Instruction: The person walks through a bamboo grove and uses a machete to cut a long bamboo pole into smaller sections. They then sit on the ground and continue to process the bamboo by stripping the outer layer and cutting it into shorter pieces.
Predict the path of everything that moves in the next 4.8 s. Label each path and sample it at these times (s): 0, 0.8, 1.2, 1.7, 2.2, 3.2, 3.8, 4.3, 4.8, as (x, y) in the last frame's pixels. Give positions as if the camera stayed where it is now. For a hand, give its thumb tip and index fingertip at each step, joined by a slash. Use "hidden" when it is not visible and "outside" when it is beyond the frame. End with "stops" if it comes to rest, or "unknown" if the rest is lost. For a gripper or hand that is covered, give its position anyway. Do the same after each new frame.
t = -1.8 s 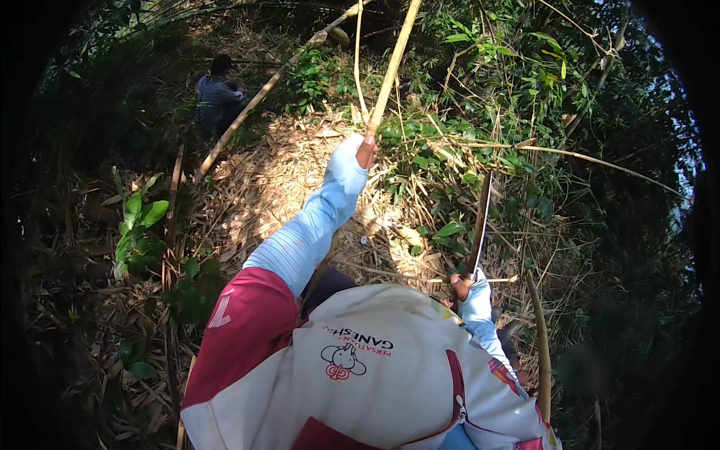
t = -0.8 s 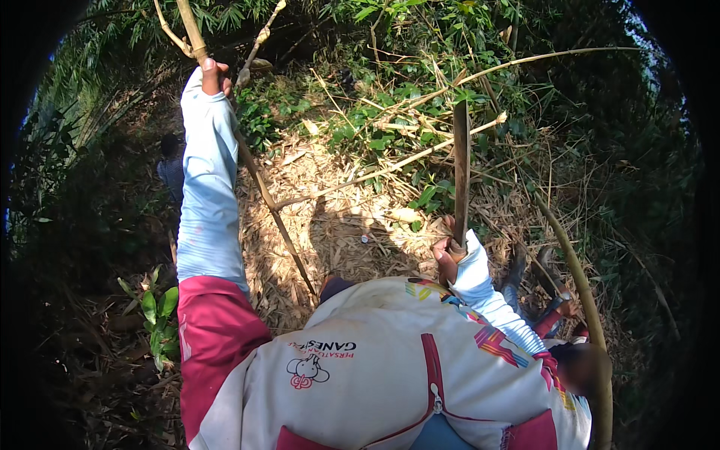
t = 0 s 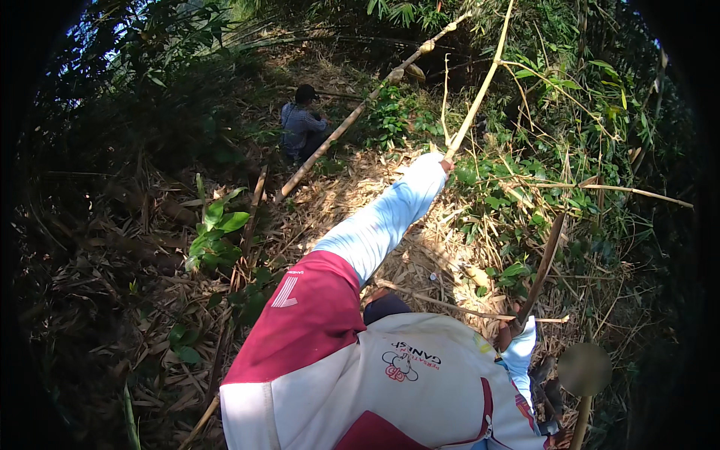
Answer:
machete: (540, 276) (522, 249) (527, 253) (503, 207) (520, 137) (519, 67) (514, 55) (531, 75) (570, 100)
thin branched bamboo pole: (452, 152) (411, 219) (428, 227) (418, 236) (377, 197) (296, 177) (257, 183) (268, 167) (297, 94)
left hand: (450, 163)/(451, 171) (407, 222)/(402, 229) (393, 254)/(391, 261) (344, 268)/(344, 269) (238, 242)/(234, 228) (226, 222)/(192, 226) (136, 236)/(140, 214) (124, 222)/(129, 204) (113, 93)/(117, 73)
right hand: (504, 324)/(518, 304) (502, 316)/(510, 305) (501, 314)/(506, 308) (494, 267)/(499, 263) (495, 179)/(501, 171) (499, 98)/(503, 91) (498, 82)/(501, 78) (517, 93)/(519, 88) (552, 123)/(559, 129)

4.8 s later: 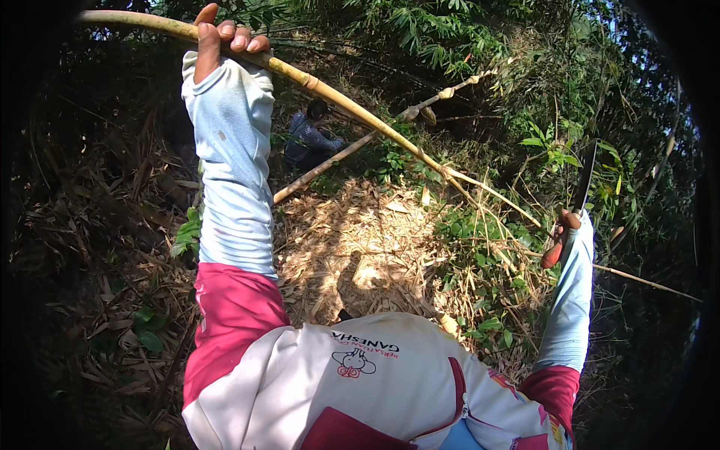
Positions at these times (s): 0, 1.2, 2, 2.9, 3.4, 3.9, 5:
machete: (582, 193) hidden (682, 274) (513, 242) (687, 239) (498, 269) (462, 202)
thin branched bamboo pole: (388, 132) (576, 127) (543, 114) (559, 146) (543, 147) (530, 147) (400, 155)

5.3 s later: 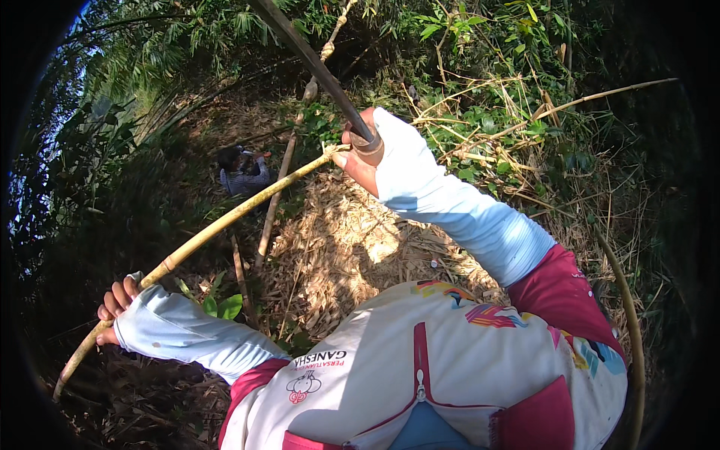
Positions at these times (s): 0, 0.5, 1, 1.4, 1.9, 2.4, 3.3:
machete: (321, 73) (381, 18) (410, 103) hidden hidden (512, 14) (600, 50)
thin branched bamboo pole: (281, 183) (286, 181) (215, 170) (192, 125) (391, 49) (318, 56) (316, 110)
right hand: (346, 164)/(354, 140) (360, 96)/(374, 70) (432, 172)/(441, 160) unknown

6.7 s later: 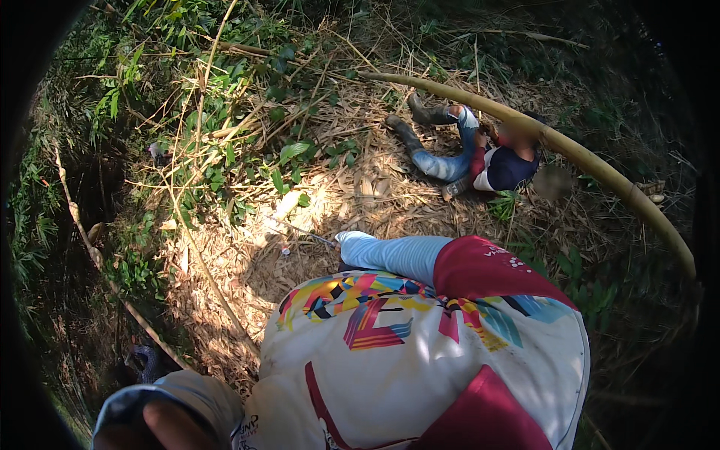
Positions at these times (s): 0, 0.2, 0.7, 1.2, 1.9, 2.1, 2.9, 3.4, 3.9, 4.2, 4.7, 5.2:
machete: (309, 234) (308, 234) (329, 235) (310, 233) (341, 231) (343, 227) (349, 212) hidden hidden hidden (258, 231) (207, 301)
thin branched bamboo pole: (219, 295) (219, 295) (219, 295) (239, 308) (167, 394) (136, 416) (183, 378) (175, 418) hidden (108, 420) (101, 290) (34, 216)
right hand: (337, 250)/(337, 252) (333, 246)/(334, 248) (345, 240)/(350, 246) (349, 236)/(351, 232) (361, 239)/(358, 231) (363, 235)/(358, 228) (371, 216)/(368, 211) (339, 224)/(340, 216) (336, 229)/(336, 214) (352, 227)/(351, 214) (300, 250)/(300, 239) (233, 318)/(223, 298)

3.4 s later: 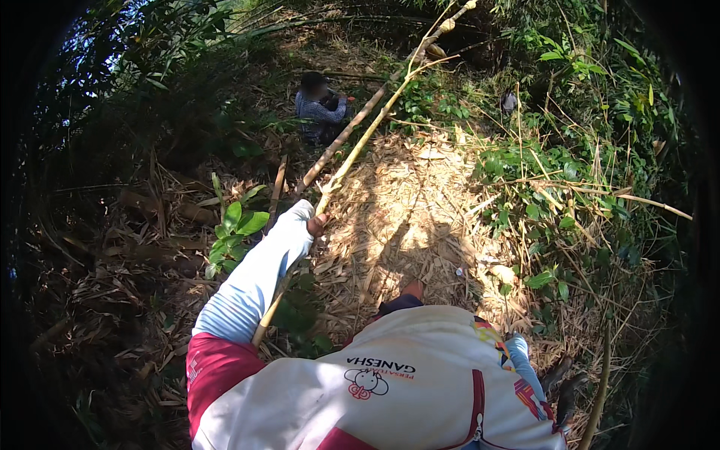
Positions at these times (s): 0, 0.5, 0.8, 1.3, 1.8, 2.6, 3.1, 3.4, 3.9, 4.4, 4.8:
machete: hidden hidden hidden (513, 273) (483, 247) (487, 166) (480, 83) (468, 68) (461, 47) (385, 45) (373, 43)
thin branched bamboo pole: (338, 178) (292, 74) (357, 95) (507, 132) (577, 57) (568, 82) (501, 112) (478, 101) (469, 79) (393, 73) (375, 80)
left hand: (322, 218)/(314, 221) (285, 120)/(282, 111) (325, 137)/(332, 128) (494, 172)/(479, 164) (576, 102)/(560, 93) (497, 181)/(474, 93) (354, 260)/(353, 256) (353, 277)/(352, 279) (355, 288)/(358, 288) (318, 267)/(322, 266) (277, 206)/(276, 208)
right hand: (504, 340)/(509, 339) (495, 333)/(506, 331) (494, 347)/(505, 345) (496, 315)/(502, 313) (470, 276)/(482, 261) (478, 222)/(494, 212) (466, 129)/(477, 117) (458, 107)/(465, 90) (451, 86)/(456, 72) (381, 72)/(386, 65) (365, 70)/(371, 65)

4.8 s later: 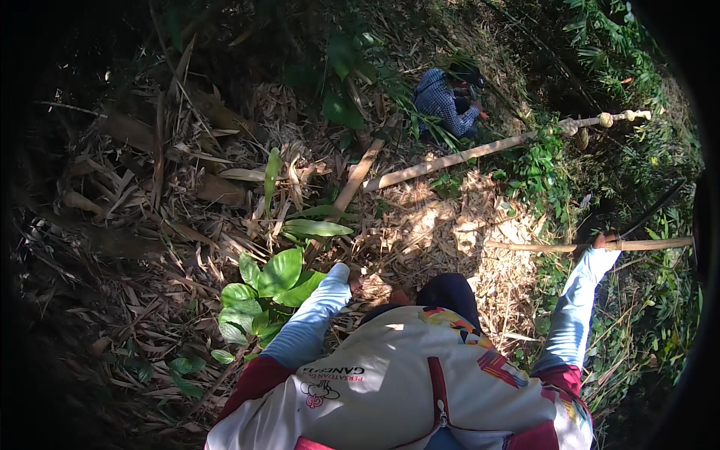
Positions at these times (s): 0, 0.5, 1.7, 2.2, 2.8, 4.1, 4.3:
machete: (639, 219) (645, 209) (598, 113) (569, 64) (564, 33) (584, 59) (582, 78)
thin branched bamboo pole: (596, 246) (603, 233) (566, 134) (547, 85) (536, 53) (558, 70) (563, 77)
left hand: (361, 280)/(356, 275) (378, 211)/(380, 210) (367, 132)/(364, 137) (397, 113)/(396, 116) (400, 67)/(394, 67) (343, 8)/(343, 20) (347, 4)/(346, 14)
right hand: (603, 228)/(610, 226) (614, 218)/(621, 219) (568, 127)/(574, 130) (547, 73)/(553, 71) (545, 41)/(552, 40) (574, 59)/(581, 63) (580, 68)/(587, 73)

